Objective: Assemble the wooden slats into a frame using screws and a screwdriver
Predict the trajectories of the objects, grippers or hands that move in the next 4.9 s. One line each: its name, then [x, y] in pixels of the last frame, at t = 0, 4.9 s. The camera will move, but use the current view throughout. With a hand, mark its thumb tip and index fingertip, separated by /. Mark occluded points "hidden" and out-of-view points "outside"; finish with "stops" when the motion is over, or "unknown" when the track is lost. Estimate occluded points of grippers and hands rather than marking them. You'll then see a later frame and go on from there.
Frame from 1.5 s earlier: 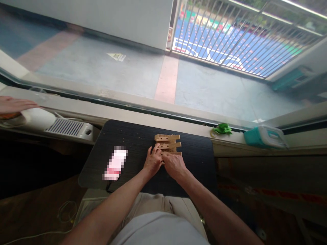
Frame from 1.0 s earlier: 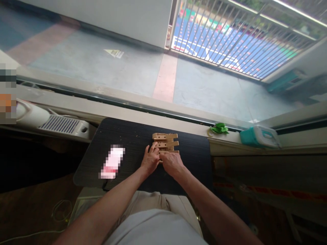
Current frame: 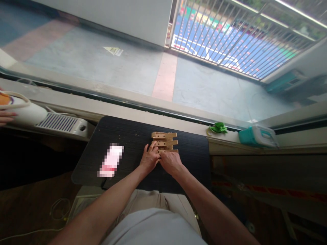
left hand: [159, 157]/[161, 156] [160, 165]/[167, 161]

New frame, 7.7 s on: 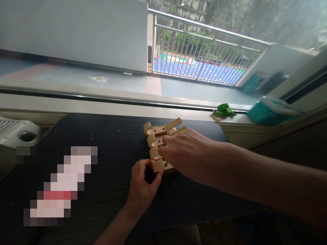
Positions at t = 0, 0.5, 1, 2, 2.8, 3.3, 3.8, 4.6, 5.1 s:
left hand: [158, 171]/[153, 164] [158, 171]/[153, 164] [158, 172]/[153, 164] [158, 167]/[153, 161] [161, 164]/[160, 153] [158, 165]/[156, 156] stops

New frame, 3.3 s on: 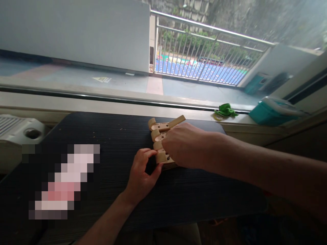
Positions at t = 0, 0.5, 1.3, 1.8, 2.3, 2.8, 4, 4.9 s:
black-handled screwdriver: hidden hidden hidden [171, 151] [173, 150] [170, 156] [177, 124] [173, 129]
left hand: [159, 163]/[158, 154] [160, 164]/[158, 155] [160, 164]/[158, 154] [160, 164]/[158, 154] [160, 164]/[158, 153] [161, 166]/[157, 154] [158, 154]/[157, 141] [159, 155]/[160, 143]

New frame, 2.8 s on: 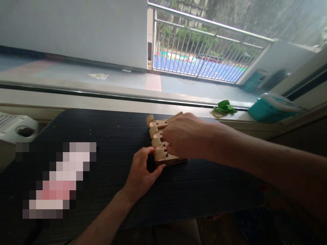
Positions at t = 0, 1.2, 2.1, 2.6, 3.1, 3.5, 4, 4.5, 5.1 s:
black-handled screwdriver: [168, 154] [175, 121] [171, 126] [171, 125] [169, 126] [171, 130] [174, 134] [178, 134] [182, 135]
left hand: [160, 164]/[155, 151] [157, 152]/[156, 139] [158, 153]/[158, 141] [158, 153]/[157, 141] [157, 153]/[158, 141] [157, 152]/[157, 143] [161, 154]/[162, 145] stops
right hand: [173, 144]/[173, 145] [174, 117]/[173, 121] [167, 124]/[167, 125] [166, 123]/[167, 123] [165, 127]/[166, 128] [161, 133]/[162, 137] [169, 134]/[169, 133] [174, 134]/[175, 133] [177, 134]/[179, 133]

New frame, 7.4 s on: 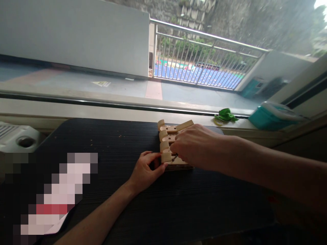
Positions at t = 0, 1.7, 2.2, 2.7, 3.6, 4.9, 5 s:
right hand: [184, 154]/[188, 159] [183, 153]/[183, 156] [174, 149]/[177, 151] [181, 149]/[183, 155] [186, 149]/[184, 152] stops

